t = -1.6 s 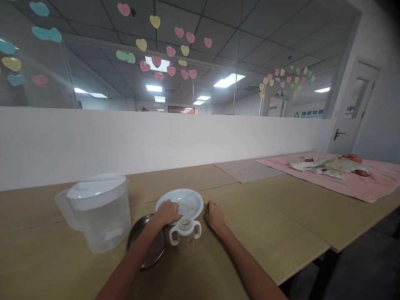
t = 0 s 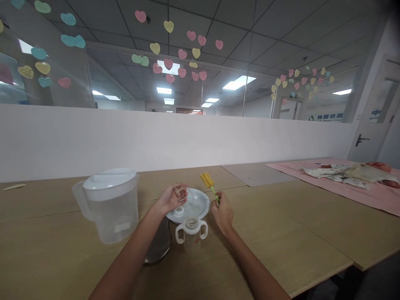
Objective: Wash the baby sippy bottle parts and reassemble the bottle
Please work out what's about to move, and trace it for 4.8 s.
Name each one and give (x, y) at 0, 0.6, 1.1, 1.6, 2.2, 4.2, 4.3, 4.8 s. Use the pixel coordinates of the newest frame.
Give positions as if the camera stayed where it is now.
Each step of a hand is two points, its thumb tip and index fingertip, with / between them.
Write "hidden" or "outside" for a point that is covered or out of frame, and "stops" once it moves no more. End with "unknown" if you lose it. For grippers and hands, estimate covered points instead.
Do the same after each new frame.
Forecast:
yellow sponge bottle brush with green handle: (212, 188) (206, 188) (202, 192) (202, 192) (195, 198) (200, 194) (200, 195) (204, 199)
translucent silicone bottle nipple: (180, 193) (184, 179) (183, 180) (183, 180) (181, 175) hidden hidden hidden
clear plastic bottle cap: (196, 203) (196, 203) (196, 203) (196, 203) hidden hidden hidden (192, 195)
left hand: (182, 185)/(187, 187) (188, 184)/(188, 187) (184, 183)/(186, 185) (182, 176)/(182, 187) (181, 175)/(187, 176) (189, 201)/(187, 192) (188, 199)/(187, 189) (198, 205)/(198, 190)
right hand: (217, 202)/(216, 195) (212, 203)/(210, 196) (211, 205)/(207, 200) (210, 206)/(207, 200) (208, 209)/(201, 204) (212, 206)/(207, 200) (212, 206)/(207, 200) (208, 204)/(213, 209)

